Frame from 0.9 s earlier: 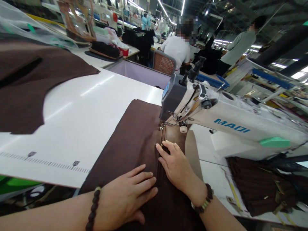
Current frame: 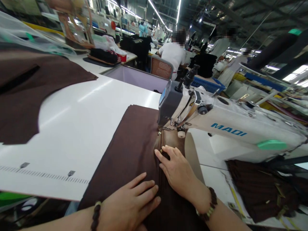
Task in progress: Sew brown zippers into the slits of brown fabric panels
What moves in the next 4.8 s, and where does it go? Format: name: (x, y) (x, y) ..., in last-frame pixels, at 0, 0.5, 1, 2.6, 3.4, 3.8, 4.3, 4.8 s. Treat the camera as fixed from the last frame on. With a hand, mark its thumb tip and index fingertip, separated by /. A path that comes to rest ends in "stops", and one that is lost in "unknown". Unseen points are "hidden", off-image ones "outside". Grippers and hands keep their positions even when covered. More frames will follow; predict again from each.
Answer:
brown fabric panel with zipper: (150, 185) (151, 175) (151, 170) (150, 153) stops
left hand: outside/(162, 200) (156, 220)/(160, 185) (156, 210)/(160, 182) (153, 167)/(159, 155) (151, 169)/(160, 155) (157, 173)/(161, 155) (156, 172)/(161, 153) (157, 170)/(161, 153)
right hand: (162, 162)/(155, 151) (162, 153)/(156, 143) (164, 153)/(160, 141) (167, 134)/(164, 136) (161, 145)/(164, 131) (164, 143)/(164, 131) stops

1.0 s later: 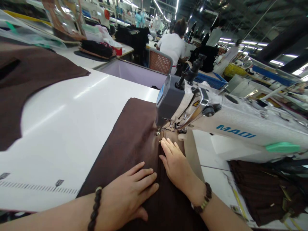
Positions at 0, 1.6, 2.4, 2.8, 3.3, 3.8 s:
brown fabric panel with zipper: (149, 175) (149, 155) (150, 155) stops
left hand: (155, 221)/(159, 187) (152, 171)/(158, 158) (149, 173)/(159, 157) (156, 178)/(161, 157) (155, 176)/(160, 155) (155, 175)/(160, 156)
right hand: (163, 155)/(159, 142) (166, 134)/(164, 136) (161, 147)/(163, 131) (163, 144)/(163, 131) stops

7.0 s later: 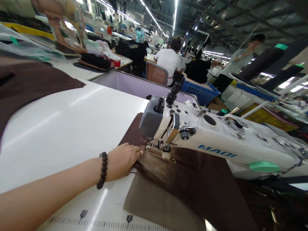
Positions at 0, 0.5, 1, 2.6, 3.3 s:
brown fabric panel with zipper: (185, 170) (187, 172) (190, 163) (182, 180) (177, 178)
left hand: (132, 162)/(141, 157) (143, 161)/(145, 163) (140, 150)/(150, 149) (146, 166)/(146, 169) (141, 185)/(144, 160)

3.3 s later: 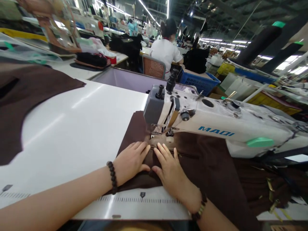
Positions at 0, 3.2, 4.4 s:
brown fabric panel with zipper: (180, 160) (176, 149) (175, 151)
left hand: (149, 169)/(150, 147) (154, 158)/(151, 139) (153, 159)/(152, 139)
right hand: (156, 165)/(153, 149) (161, 154)/(159, 142) (156, 151)/(154, 138)

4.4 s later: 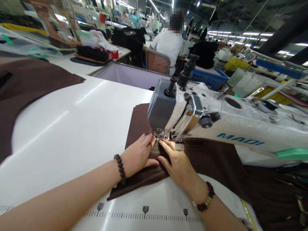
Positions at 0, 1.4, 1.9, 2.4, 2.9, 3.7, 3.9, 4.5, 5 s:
brown fabric panel with zipper: (183, 157) (183, 157) (183, 158) (177, 187) (170, 190) (166, 190) (165, 201) (166, 224) outside
left hand: (158, 165)/(156, 142) (158, 161)/(156, 140) (158, 159)/(156, 139) (151, 161)/(152, 151) (154, 170)/(156, 151) (149, 172)/(156, 151) (133, 214)/(152, 178) outside outside
right hand: (161, 156)/(159, 141) (160, 153)/(160, 140) (163, 151)/(163, 140) (172, 172)/(164, 165) (164, 161)/(159, 148) (164, 162)/(160, 149) (169, 169)/(159, 169) (167, 179)/(156, 182) (167, 181)/(152, 180)

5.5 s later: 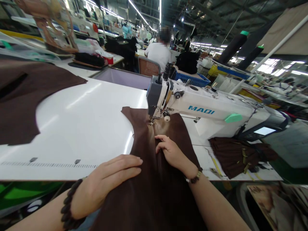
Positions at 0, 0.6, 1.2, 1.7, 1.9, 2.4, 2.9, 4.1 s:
brown fabric panel with zipper: (156, 170) (178, 148) (176, 149) (161, 162) (156, 175) (156, 173) (155, 168) (153, 162)
left hand: (125, 179)/(142, 174) (149, 154)/(157, 150) (155, 177)/(150, 186) (122, 153)/(117, 160) (132, 153)/(136, 146) (146, 173)/(148, 156) (150, 177)/(153, 152) (150, 170)/(152, 149)
right hand: (163, 147)/(156, 154) (174, 178)/(175, 167) (176, 179)/(173, 166) (163, 230)/(151, 176) outside/(151, 182) (156, 155)/(153, 145) (156, 144)/(153, 133) (155, 136)/(153, 128)

